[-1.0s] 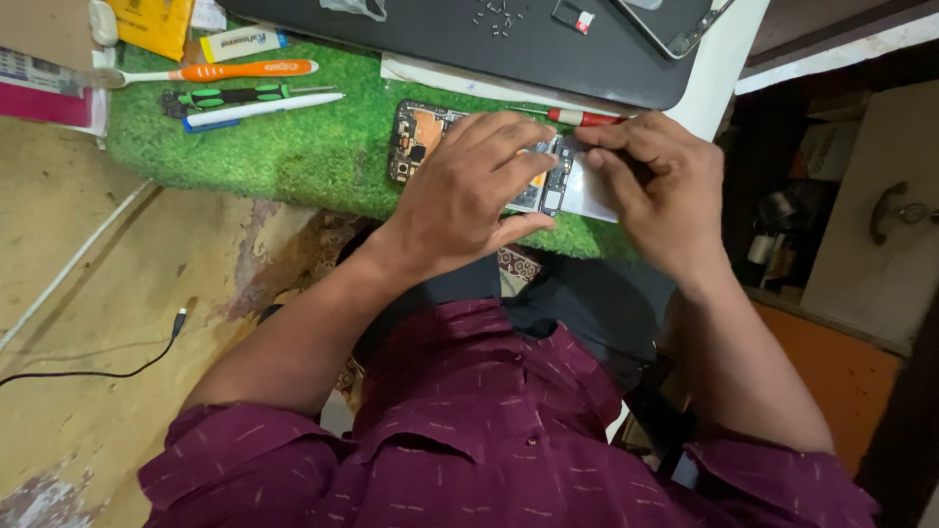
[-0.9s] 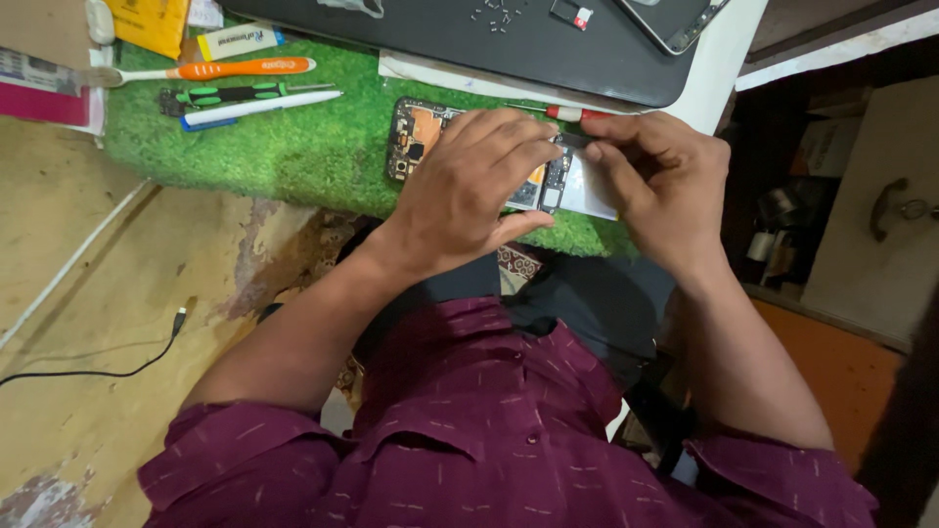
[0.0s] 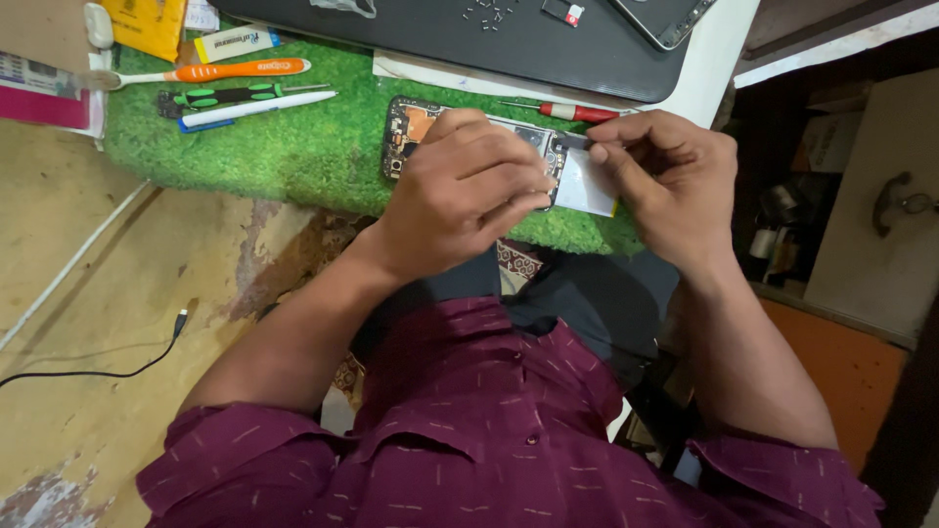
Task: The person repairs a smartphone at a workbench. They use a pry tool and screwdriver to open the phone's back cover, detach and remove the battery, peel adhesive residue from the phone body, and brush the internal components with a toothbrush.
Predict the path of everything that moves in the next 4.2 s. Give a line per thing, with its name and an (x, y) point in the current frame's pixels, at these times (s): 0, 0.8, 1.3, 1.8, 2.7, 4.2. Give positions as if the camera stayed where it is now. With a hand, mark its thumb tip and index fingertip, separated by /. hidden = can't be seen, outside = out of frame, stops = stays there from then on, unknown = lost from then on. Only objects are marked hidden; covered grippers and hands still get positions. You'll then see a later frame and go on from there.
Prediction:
flat metal pry tool: (577, 142) (616, 115) (580, 133) (613, 76) (610, 61) (610, 61)
small black phone speaker module: (555, 170) (526, 100) (515, 95) (519, 102) (576, 132) (589, 98)
orange and white toothbrush: (200, 72) (200, 72) (200, 72) (200, 72) (167, 75) (330, 59)
left hand: (543, 203)/(544, 182) (481, 149)/(484, 152) (486, 136)/(472, 142) (489, 141)/(478, 142) (307, 29)/(307, 32) (308, 103)/(307, 64)
right hand: (599, 144)/(597, 135) (635, 121)/(639, 117) (588, 142)/(591, 132) (645, 78)/(637, 69) (552, 149)/(562, 109) (598, 115)/(610, 102)

